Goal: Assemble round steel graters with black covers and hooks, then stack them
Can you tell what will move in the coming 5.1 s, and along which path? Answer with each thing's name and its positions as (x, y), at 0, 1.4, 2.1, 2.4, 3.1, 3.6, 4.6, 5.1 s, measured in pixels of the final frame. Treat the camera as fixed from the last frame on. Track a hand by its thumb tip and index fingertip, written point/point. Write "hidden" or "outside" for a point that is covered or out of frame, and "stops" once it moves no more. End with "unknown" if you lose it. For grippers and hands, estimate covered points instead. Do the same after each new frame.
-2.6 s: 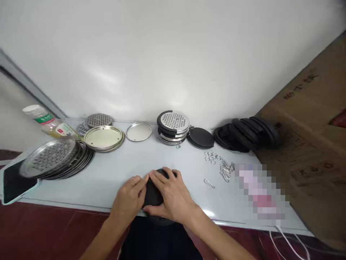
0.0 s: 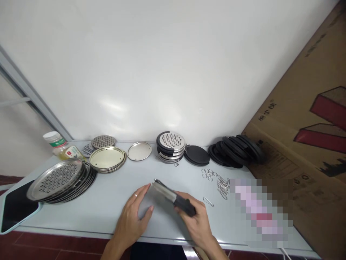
round steel grater with black cover: (173, 197) (169, 138) stops
round black cover: (197, 155) (197, 155) (197, 155) (197, 154) (200, 159) (176, 184) (176, 179) (190, 174)
left hand: (149, 205)/(149, 185) (161, 136)/(156, 135) (161, 186)/(162, 176) (161, 185)/(163, 177) (160, 184)/(162, 177) (139, 179)/(141, 174) (101, 143)/(93, 146) unknown
right hand: (177, 205)/(174, 195) (186, 197)/(183, 189) (190, 178)/(193, 166) (197, 164)/(195, 159) (205, 176)/(202, 170) (187, 204)/(182, 193) (189, 198)/(188, 188) (194, 193)/(190, 186)

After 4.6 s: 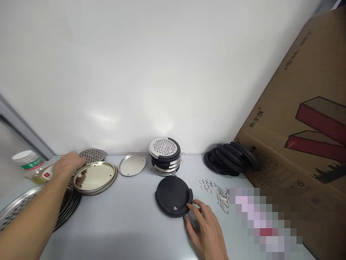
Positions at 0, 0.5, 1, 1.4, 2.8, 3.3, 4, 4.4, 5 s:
round black cover: (174, 196) (188, 189) (194, 168) stops
small toothed steel disc: (92, 155) (91, 153) (89, 152) (94, 139) (169, 213) (169, 213) (170, 213) (183, 211) (163, 222)
round steel base plate: (95, 176) (95, 176) (95, 176) (95, 176) hidden (97, 172) (110, 184) (158, 219) (163, 223)
right hand: (188, 217)/(187, 206) (194, 212)/(189, 203) (202, 180)/(198, 176) (192, 191)/(193, 179) (183, 218)/(178, 217) (182, 219)/(178, 218) (184, 219)/(178, 216) (198, 214)/(195, 201) (177, 217)/(175, 205)

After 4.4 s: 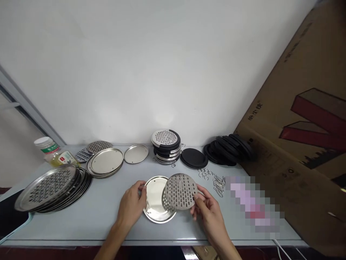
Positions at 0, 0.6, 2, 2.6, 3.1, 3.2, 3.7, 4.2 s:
small toothed steel disc: (181, 191) (164, 199) (164, 199) (164, 199) (163, 199) (163, 199) (164, 197) (163, 196)
left hand: (146, 187)/(147, 185) (152, 205)/(155, 191) (148, 206)/(158, 188) (147, 202)/(156, 191) (148, 198)/(155, 187) (148, 198)/(155, 187) (149, 199)/(156, 190) (146, 202)/(156, 193)
right hand: (194, 193)/(192, 184) (175, 195)/(174, 187) (171, 212)/(172, 193) (166, 209)/(165, 217) (164, 208)/(163, 212) (165, 208)/(164, 212) (169, 204)/(165, 206) (168, 203)/(165, 206)

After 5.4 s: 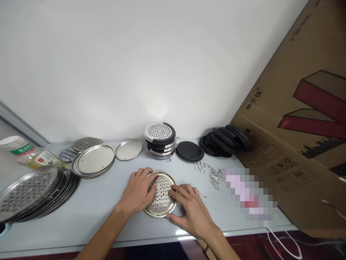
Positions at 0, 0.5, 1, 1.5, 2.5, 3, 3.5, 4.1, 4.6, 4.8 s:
left hand: (154, 183)/(160, 175) (157, 186)/(160, 176) (160, 190)/(160, 179) (146, 192)/(154, 176) (149, 200)/(158, 178) stops
right hand: (168, 216)/(167, 193) (167, 215)/(168, 187) (168, 215)/(169, 187) (170, 213)/(169, 188) (169, 213)/(170, 190) (169, 213)/(170, 190) (169, 213)/(170, 190) (169, 214)/(170, 191) (169, 213)/(171, 188) (169, 213)/(172, 187)

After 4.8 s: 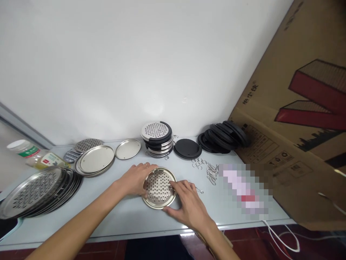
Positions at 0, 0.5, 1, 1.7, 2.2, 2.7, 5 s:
small toothed steel disc: (159, 186) (161, 197) (161, 198) (162, 198) (163, 197) (164, 197) (160, 182)
round steel base plate: (159, 188) (159, 202) (159, 201) (159, 201) (161, 200) (161, 200) (160, 183)
perforated steel lid: (30, 193) (30, 193) (30, 193) (30, 193) (30, 193) (30, 193) (77, 177)
left hand: (148, 196)/(159, 167) (168, 208)/(168, 172) (164, 216)/(167, 177) (165, 216)/(169, 175) (164, 213)/(166, 175) (163, 211)/(166, 176) (62, 197)/(56, 191)
right hand: (166, 208)/(169, 183) (168, 233)/(167, 188) (165, 229)/(166, 190) (165, 230)/(166, 191) (163, 228)/(166, 190) (163, 228)/(167, 193) (170, 201)/(173, 180)

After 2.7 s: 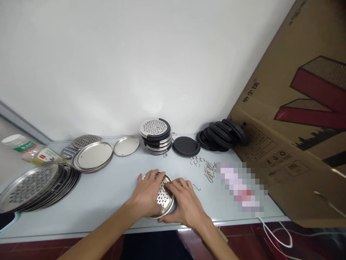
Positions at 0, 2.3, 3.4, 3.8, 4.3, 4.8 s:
small toothed steel disc: (161, 194) (157, 179) hidden hidden hidden hidden
round steel base plate: (158, 196) (157, 181) (160, 182) (160, 182) (160, 182) (158, 184)
perforated steel lid: (28, 188) (73, 173) (159, 179) (159, 179) (159, 179) (157, 182)
left hand: (159, 208)/(164, 173) (57, 193)/(51, 186) (146, 172)/(146, 168) (147, 172)/(147, 168) (151, 172)/(154, 163) (151, 170)/(147, 160)
right hand: (159, 224)/(164, 190) (167, 198)/(170, 178) (171, 186)/(174, 168) (165, 195)/(173, 169) (164, 194)/(172, 170) (166, 200)/(175, 169)

